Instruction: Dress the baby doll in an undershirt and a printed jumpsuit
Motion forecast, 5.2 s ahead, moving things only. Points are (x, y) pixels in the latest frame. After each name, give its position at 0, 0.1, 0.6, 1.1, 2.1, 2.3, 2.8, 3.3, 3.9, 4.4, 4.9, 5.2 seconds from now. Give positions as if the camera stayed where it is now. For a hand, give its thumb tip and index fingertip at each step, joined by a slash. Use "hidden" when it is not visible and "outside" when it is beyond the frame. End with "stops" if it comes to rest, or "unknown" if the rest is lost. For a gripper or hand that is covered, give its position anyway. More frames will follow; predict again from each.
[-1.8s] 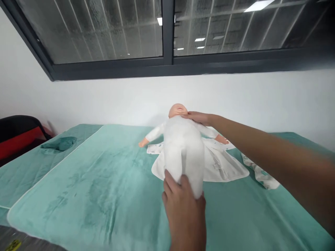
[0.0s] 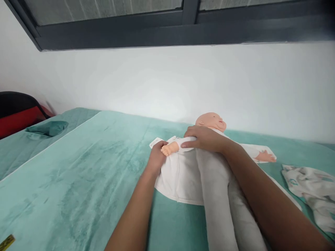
baby doll: (218, 160) (219, 160) (215, 159) (217, 158) (215, 157) (215, 157) (208, 158) stops
printed long-sleeved baby shirt: (191, 174) (191, 173) (188, 172) (218, 173) (224, 174) (222, 175) (216, 168) (218, 164) (203, 159) (203, 159) (215, 159) (215, 158)
left hand: (172, 149)/(171, 149) (170, 145)/(168, 149) (180, 143)/(178, 148) (186, 145)/(186, 149) (190, 147)/(190, 154) (189, 148)/(190, 154) (189, 132)/(189, 138) (213, 133)/(214, 136) (159, 148)/(162, 143) (152, 145)/(155, 136) (205, 169)/(191, 163) (213, 187)/(201, 181)
right hand: (182, 144)/(186, 144) (183, 144)/(188, 144) (185, 143)/(191, 143) (238, 140)/(237, 144) (227, 145)/(237, 140) (231, 142)/(238, 141) (222, 149)/(230, 138) (220, 147)/(226, 138) stops

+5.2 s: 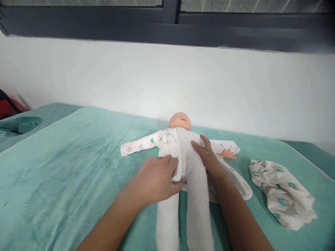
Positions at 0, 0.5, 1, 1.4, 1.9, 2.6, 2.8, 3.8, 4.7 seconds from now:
baby doll: (183, 156) (183, 155) (183, 156) (181, 159) (180, 156) (178, 152) (177, 150) (171, 147) (179, 156)
printed long-sleeved baby shirt: (177, 155) (176, 154) (178, 154) (179, 161) (181, 160) (187, 159) (191, 159) (206, 160) (181, 154)
left hand: (182, 183)/(171, 177) (182, 178)/(175, 184) (180, 160)/(174, 178) (177, 137)/(173, 136) (190, 132)/(193, 132) (215, 149)/(216, 147) (213, 144)/(217, 144) (199, 140)/(201, 134) (163, 136)/(164, 135)

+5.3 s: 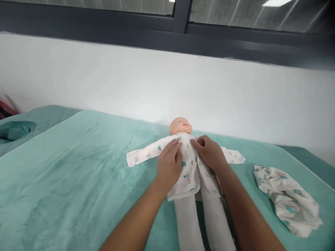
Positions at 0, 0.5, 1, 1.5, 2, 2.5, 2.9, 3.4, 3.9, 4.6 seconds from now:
printed long-sleeved baby shirt: (189, 165) (190, 162) (189, 162) (184, 161) (191, 160) (194, 161) (193, 161) (193, 161) (196, 160) (207, 154)
printed baby pants: (287, 199) (287, 199) (287, 199) (287, 199) (287, 199) (287, 199) (287, 199) (287, 199) (289, 183) (205, 158)
left hand: (179, 150)/(184, 144) (177, 149)/(182, 144) (176, 149)/(182, 144) (165, 148)/(172, 138) (165, 148)/(170, 138) (171, 148)/(177, 142) (167, 153)/(173, 154) (169, 156)/(172, 160) (169, 156)/(174, 159) (199, 166)/(192, 155)
right hand: (193, 141)/(196, 145) (194, 133)/(193, 139) (190, 140)/(187, 136) (189, 154)/(188, 141) (219, 196)/(213, 181) (230, 177)/(234, 195) (224, 179)/(225, 192) (238, 178)/(237, 177) (272, 176)/(273, 173) (214, 148)/(212, 142)

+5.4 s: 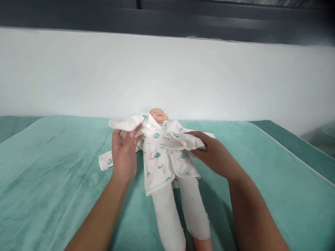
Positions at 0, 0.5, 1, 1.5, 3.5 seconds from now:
printed baby pants: (162, 134) (182, 148) (173, 209) hidden hidden
left hand: (137, 134)/(131, 125) (180, 160)/(171, 132) (150, 188)/(159, 178) unknown
right hand: (191, 149)/(184, 135) (190, 141)/(188, 150) (188, 209)/(169, 197) unknown

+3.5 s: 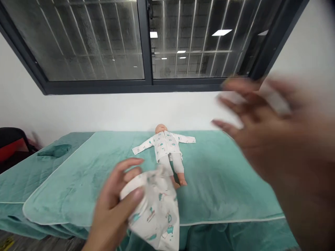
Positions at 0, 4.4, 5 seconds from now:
printed baby pants: (155, 208) (205, 191) (179, 168)
left hand: (151, 184)/(145, 169) (179, 191)/(177, 169) (169, 147)/(165, 148)

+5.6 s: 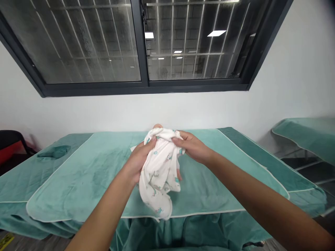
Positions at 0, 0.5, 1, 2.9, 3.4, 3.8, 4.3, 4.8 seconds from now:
printed baby pants: (160, 171) (161, 190) (169, 187) (173, 171) (172, 171) (172, 167) (169, 159) (169, 158)
left hand: (160, 141)/(166, 143) (164, 151)/(167, 148) (169, 169)/(171, 160) (181, 159)/(182, 155) (180, 151)/(179, 150) (177, 151)/(175, 152) (166, 146)/(166, 148) (169, 148)/(168, 149)
right hand: (172, 140)/(168, 143) (168, 172)/(165, 170) (173, 167)/(166, 167) unknown

